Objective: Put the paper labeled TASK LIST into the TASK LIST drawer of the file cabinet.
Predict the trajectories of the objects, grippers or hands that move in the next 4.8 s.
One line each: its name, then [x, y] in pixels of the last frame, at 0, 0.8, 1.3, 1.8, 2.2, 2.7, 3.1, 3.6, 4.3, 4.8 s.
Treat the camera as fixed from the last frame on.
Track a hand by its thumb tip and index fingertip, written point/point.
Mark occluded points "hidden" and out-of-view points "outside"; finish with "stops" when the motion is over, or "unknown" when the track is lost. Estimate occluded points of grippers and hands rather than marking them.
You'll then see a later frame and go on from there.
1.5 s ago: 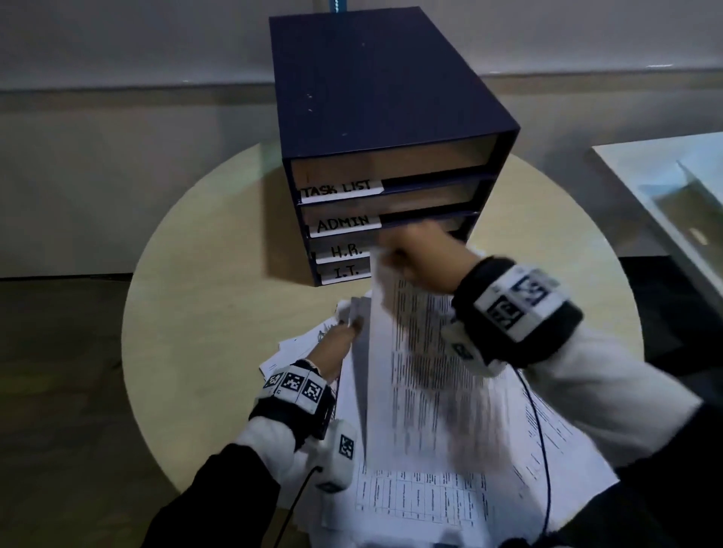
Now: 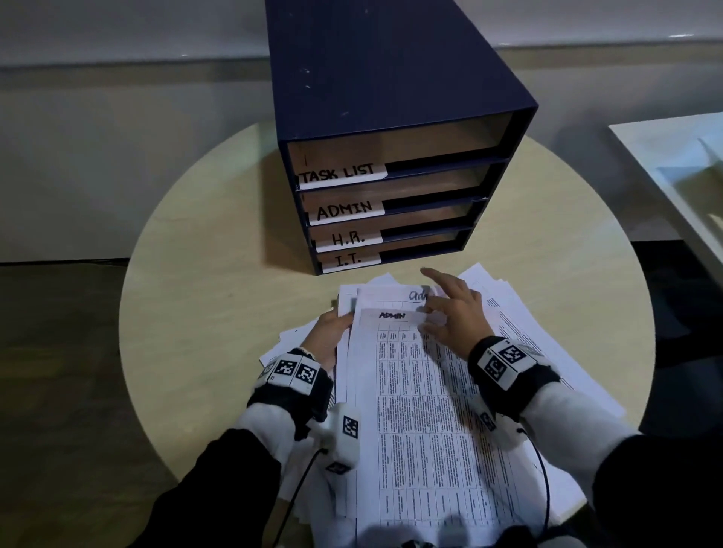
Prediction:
stack of printed papers labeled ADMIN: [427, 416] [422, 418] [420, 427] [418, 419] [418, 415] [416, 421] [418, 423] [417, 427] stops
left hand: [365, 307]/[374, 311] [351, 285]/[375, 307] [326, 318]/[327, 310] [366, 302]/[375, 295] [323, 311]/[320, 315] [346, 306]/[352, 307] [356, 303]/[375, 321] [364, 312]/[375, 322] [366, 323]/[369, 324] [354, 322]/[361, 335]
right hand: [420, 330]/[422, 320] [409, 336]/[406, 305] [424, 347]/[400, 339] [426, 334]/[406, 321] [445, 328]/[432, 308] [421, 344]/[404, 327] [429, 349]/[411, 334] [401, 340]/[398, 315] [404, 342]/[389, 316] [405, 350]/[385, 320]

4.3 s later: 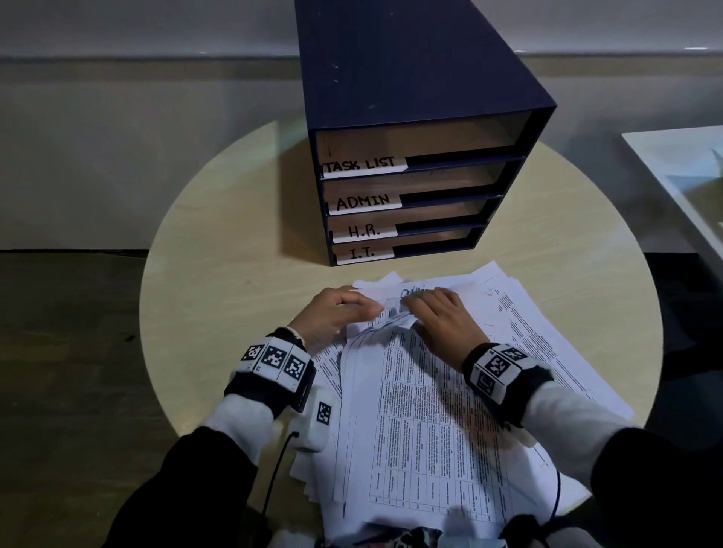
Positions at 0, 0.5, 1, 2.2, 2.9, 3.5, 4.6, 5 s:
stack of printed papers labeled ADMIN: [427, 416] [427, 415] [423, 419] [423, 381] [455, 201] [440, 329] [424, 369] [424, 390]
left hand: [381, 310]/[383, 312] [369, 309]/[375, 323] [360, 318]/[370, 315] [379, 315]/[372, 304] [391, 178]/[376, 166] [326, 320]/[332, 315] [369, 272]/[371, 282] [355, 260]/[398, 287]
right hand: [415, 334]/[403, 307] [415, 341]/[398, 310] [408, 354]/[393, 301] [458, 290]/[502, 266] [547, 181]/[589, 159] [493, 267]/[502, 280] [479, 319]/[478, 326] [476, 325]/[473, 318]

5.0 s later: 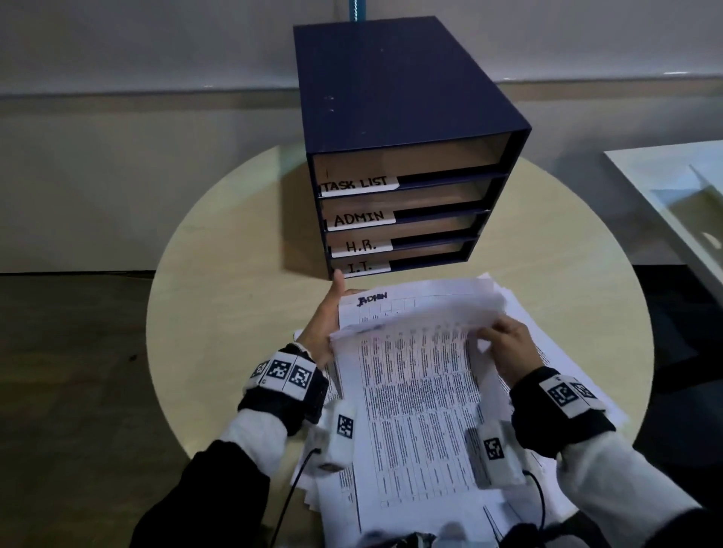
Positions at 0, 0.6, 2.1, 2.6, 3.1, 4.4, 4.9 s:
stack of printed papers labeled ADMIN: [420, 395] [433, 300] [410, 251] [400, 207] [394, 206] hidden hidden
stack of printed papers labeled ADMIN: [556, 367] [556, 367] [556, 367] [556, 367] [556, 367] [509, 412] [515, 414]
left hand: [351, 271]/[393, 297] [358, 241]/[348, 214] [360, 214]/[338, 234] [349, 229]/[349, 224] [348, 222]/[357, 224] [413, 340]/[423, 332] [434, 337]/[417, 334]
right hand: [470, 333]/[467, 326] [504, 256]/[503, 242] [485, 299]/[482, 281] [462, 218]/[461, 205] [450, 213]/[451, 206] [443, 340]/[426, 314] [448, 332]/[448, 327]

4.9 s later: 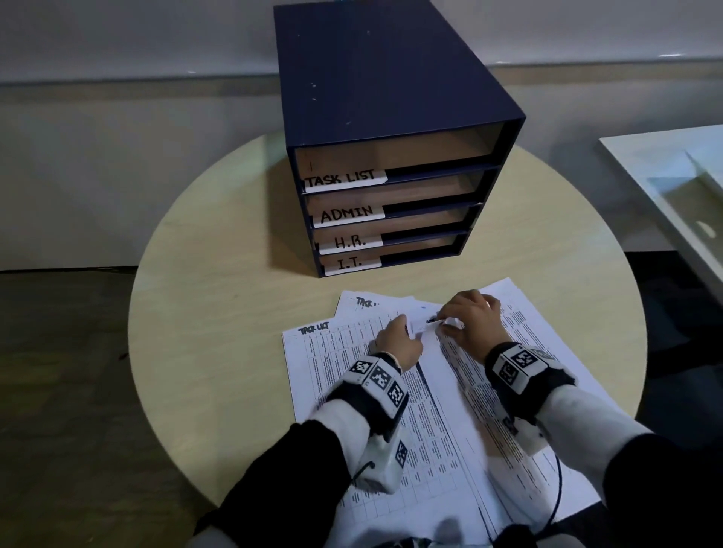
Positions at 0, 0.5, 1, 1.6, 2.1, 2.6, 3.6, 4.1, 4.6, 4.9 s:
stack of printed papers labeled ADMIN: [508, 412] [427, 420] [430, 430] [431, 433] [430, 435] [432, 438] [433, 444] [430, 443] [428, 445] [409, 386]
left hand: [426, 335]/[410, 331] [340, 312]/[352, 315] [368, 329]/[370, 327] [356, 326]/[361, 295] [364, 317]/[370, 323] [343, 313]/[351, 303] [341, 311]/[354, 317] [370, 322]/[372, 317] [414, 355]/[398, 336] [356, 311]/[356, 306]
right hand: [440, 330]/[440, 325] [404, 318]/[405, 308] [405, 350]/[402, 344] [412, 363]/[406, 347] [406, 338]/[401, 317] [404, 367]/[397, 352] [395, 350]/[387, 355] [404, 359]/[385, 318] [416, 331]/[420, 319] [451, 304]/[496, 275]

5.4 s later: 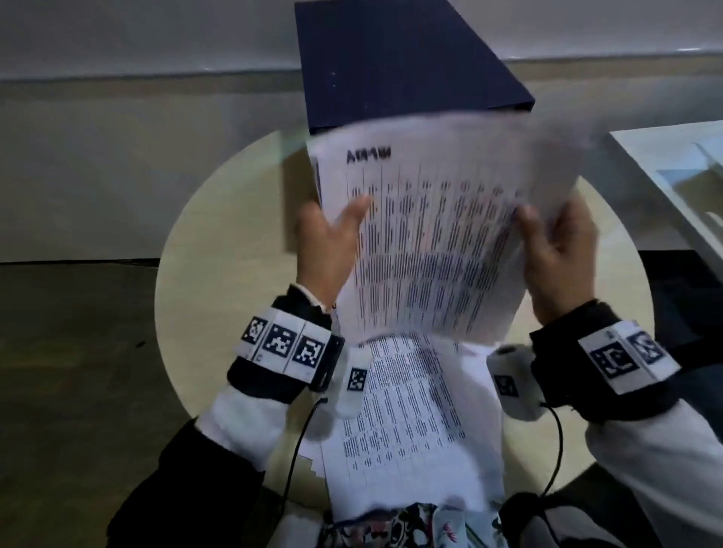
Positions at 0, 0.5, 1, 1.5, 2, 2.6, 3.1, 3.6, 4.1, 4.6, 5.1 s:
stack of printed papers labeled ADMIN: [435, 232] [471, 246] [433, 268] [417, 249] [409, 188] [413, 176] hidden hidden hidden hidden hidden
stack of printed papers labeled TASK LIST: [407, 418] [407, 418] [407, 418] [407, 418] [407, 418] [407, 418] [407, 418] [407, 389] [415, 393] stops
left hand: [373, 193]/[360, 198] [412, 223]/[398, 198] [376, 224]/[363, 222] [359, 195]/[342, 199] [354, 201]/[340, 199] [364, 194]/[364, 201] [350, 222]/[361, 227] [326, 311]/[341, 305] [376, 328]/[372, 321] [375, 298]/[370, 297] [366, 292]/[368, 296]
right hand: [517, 211]/[523, 194] [573, 214]/[591, 193] [507, 230]/[514, 228] [485, 304]/[487, 292] [470, 196]/[471, 186] [450, 183]/[452, 193] [435, 213]/[425, 205] [403, 306]/[396, 304] [414, 351]/[404, 313] [404, 336]/[395, 294] [415, 351]/[408, 326]

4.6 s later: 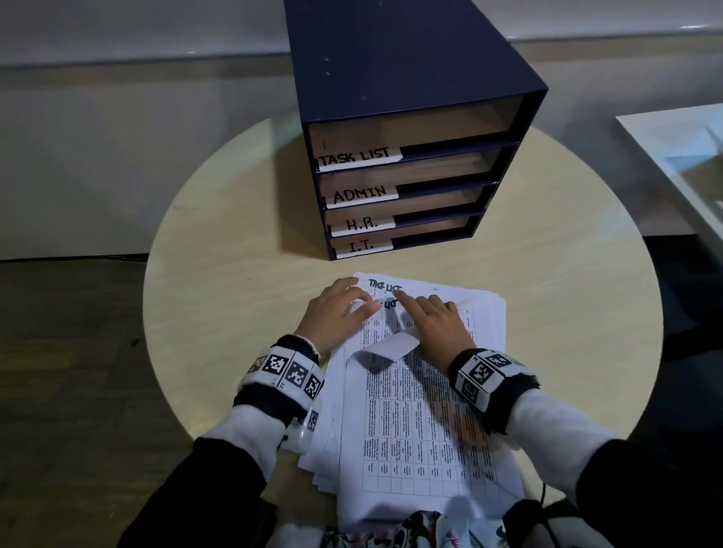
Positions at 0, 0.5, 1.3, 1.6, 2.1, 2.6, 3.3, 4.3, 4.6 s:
left hand: [376, 302]/[370, 299] [366, 295]/[367, 297] [361, 302]/[367, 291] [371, 304]/[374, 304] [380, 293]/[376, 317] [369, 313]/[367, 319] [383, 281]/[376, 269] [366, 287]/[374, 298] [378, 300]/[383, 305]
right hand: [406, 339]/[397, 295] [418, 354]/[410, 329] [418, 347]/[406, 318] [419, 372]/[408, 342] [417, 368]/[403, 332] [419, 362]/[403, 335] [418, 356]/[403, 340] [410, 365]/[397, 337] [414, 361]/[396, 330]

